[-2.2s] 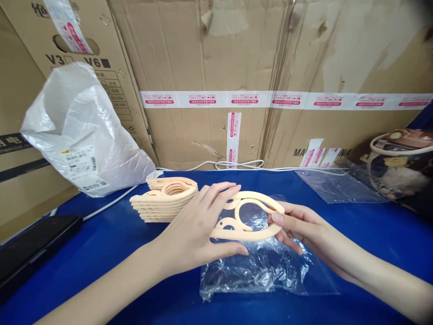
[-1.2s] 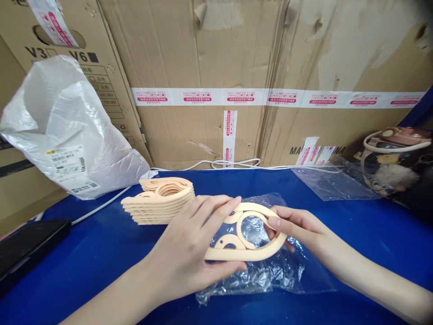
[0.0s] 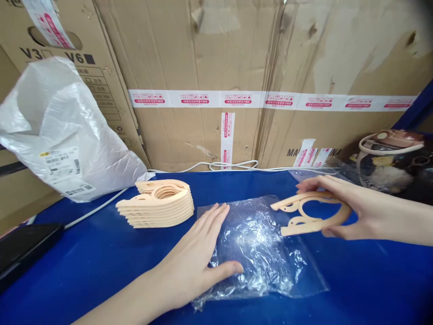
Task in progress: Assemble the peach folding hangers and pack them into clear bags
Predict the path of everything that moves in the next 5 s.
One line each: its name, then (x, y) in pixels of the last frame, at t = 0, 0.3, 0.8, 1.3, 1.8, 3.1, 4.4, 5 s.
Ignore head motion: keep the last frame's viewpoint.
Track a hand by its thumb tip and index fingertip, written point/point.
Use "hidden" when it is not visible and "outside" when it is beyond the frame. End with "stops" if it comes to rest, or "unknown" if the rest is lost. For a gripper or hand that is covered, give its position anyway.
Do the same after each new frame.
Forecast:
peach folding hanger: (313, 214) (266, 223) (244, 225) (231, 225) (231, 223) (226, 218) stops
peach folding hanger: (157, 192) (157, 192) (157, 192) (157, 192) (157, 192) (157, 192) (194, 202) (239, 236)
clear plastic bag: (257, 248) (259, 250) (257, 254) (253, 258) (254, 255) (252, 253) stops
right hand: (318, 221)/(298, 189) (275, 242)/(264, 210) (267, 230)/(255, 196) (251, 234)/(245, 200) (265, 240)/(252, 207) (269, 228)/(255, 200) (279, 218)/(265, 192) (271, 231)/(256, 205)

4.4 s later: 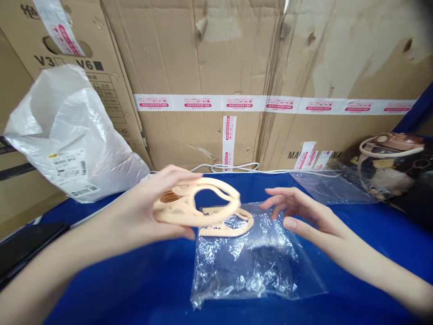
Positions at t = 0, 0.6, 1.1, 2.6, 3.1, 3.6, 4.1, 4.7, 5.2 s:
peach folding hanger: (198, 203) (241, 236) (249, 244) (289, 239) (302, 230) (305, 233) (305, 234) (304, 237) (301, 232)
left hand: (195, 224)/(201, 180) (235, 263)/(237, 204) (239, 275)/(247, 211) unknown
right hand: (280, 219)/(266, 194) (272, 232)/(258, 206) (271, 233)/(260, 224) (326, 249)/(286, 208) (305, 245)/(283, 217) (298, 228)/(298, 228) (312, 231)/(307, 237) (322, 256)/(299, 229) (312, 247)/(293, 227)

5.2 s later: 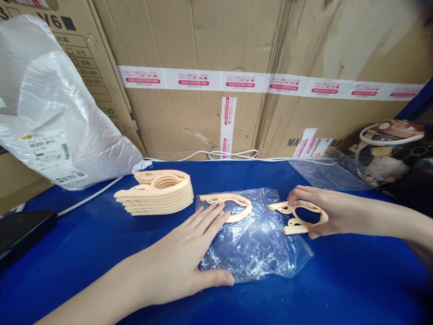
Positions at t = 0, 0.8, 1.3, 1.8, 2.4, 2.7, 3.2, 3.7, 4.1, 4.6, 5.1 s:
peach folding hanger: (300, 217) (285, 227) (274, 243) (240, 245) (233, 245) (234, 245) (237, 243) (240, 243) (236, 239) stops
right hand: (310, 230)/(292, 212) (290, 248)/(276, 220) (312, 266)/(271, 211) (268, 253)/(264, 230) (262, 252)/(247, 218) (291, 267)/(256, 202) (262, 230)/(253, 189) (264, 239)/(249, 195) (270, 252)/(250, 195) (308, 273)/(262, 200) (287, 214)/(269, 187)

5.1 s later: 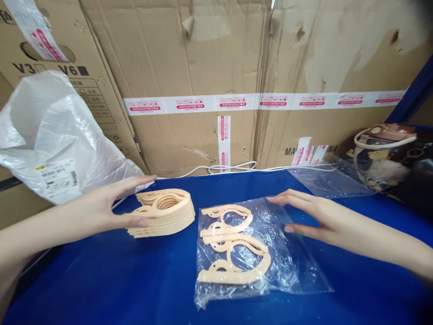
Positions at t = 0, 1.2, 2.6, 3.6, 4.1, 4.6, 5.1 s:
peach folding hanger: (227, 219) (227, 219) (227, 219) (239, 236) (244, 239) hidden hidden
peach folding hanger: (234, 258) (234, 258) (234, 258) (258, 287) (266, 288) stops
peach folding hanger: (159, 204) (245, 245) (274, 215) (252, 230) (253, 236) (244, 236) (243, 235)
clear plastic bag: (254, 249) (254, 249) (256, 247) (274, 266) (280, 269) stops
left hand: (151, 214)/(155, 177) (243, 282)/(239, 211) (237, 271)/(236, 222) (204, 232)/(225, 224) (214, 230)/(226, 229) (210, 227)/(225, 226) (206, 226)/(218, 219)
right hand: (287, 229)/(268, 202) (270, 232)/(286, 250) (283, 230)/(275, 205) (275, 240)/(281, 219) (280, 240)/(282, 220) (268, 240)/(277, 220) (265, 238)/(278, 222)

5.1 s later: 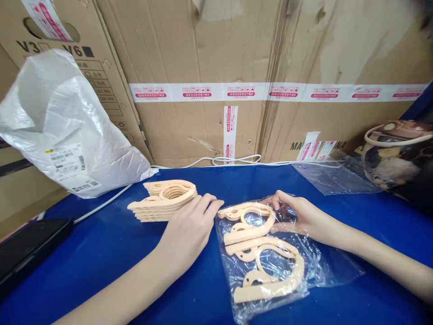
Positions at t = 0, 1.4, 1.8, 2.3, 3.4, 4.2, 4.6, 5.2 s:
peach folding hanger: (267, 269) (252, 250) (251, 248) (250, 247) (242, 246) stops
peach folding hanger: (247, 223) (243, 210) (243, 209) (243, 208) (237, 206) stops
peach folding hanger: (164, 194) (164, 194) (164, 194) (164, 194) (164, 194) (178, 194) (254, 234) (264, 222)
clear plastic bag: (280, 254) (270, 236) (270, 235) (270, 235) (266, 233) stops
left hand: (211, 213)/(223, 206) (220, 228)/(221, 221) (221, 226)/(220, 222) (220, 226)/(217, 230) (187, 199)/(187, 172) (176, 200)/(179, 178) (247, 257)/(255, 204) (243, 249)/(245, 209)
right hand: (269, 227)/(282, 212) (279, 240)/(280, 218) (279, 237)/(280, 217) (277, 228)/(279, 212) (311, 263)/(277, 189) (291, 210)/(277, 193) (274, 279)/(259, 211) (284, 227)/(265, 212)

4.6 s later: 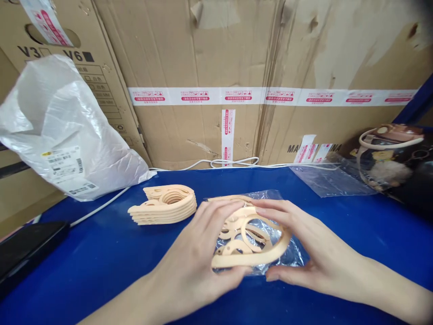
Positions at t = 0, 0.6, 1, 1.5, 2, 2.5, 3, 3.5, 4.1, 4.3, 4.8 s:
peach folding hanger: (249, 237) (259, 224) (268, 253) (264, 257) (309, 213) (303, 224) (297, 218) (278, 232) (278, 231) (262, 239) (253, 243)
left hand: (243, 260)/(250, 207) (239, 252)/(241, 212) (255, 280)/(252, 232) (257, 293)/(253, 230) (208, 263)/(229, 216) (207, 270)/(229, 217) (210, 274)/(230, 218) (208, 256)/(234, 220) (209, 266)/(234, 219) (211, 265)/(232, 219) (204, 266)/(194, 263)
right hand: (269, 282)/(254, 213) (280, 229)/(261, 214) (285, 275)/(254, 229) (279, 301)/(246, 225) (315, 230)/(292, 183) (318, 245)/(283, 192) (309, 238)/(278, 185) (303, 246)/(270, 195) (299, 248)/(268, 198) (287, 259)/(258, 206) (285, 251)/(259, 210)

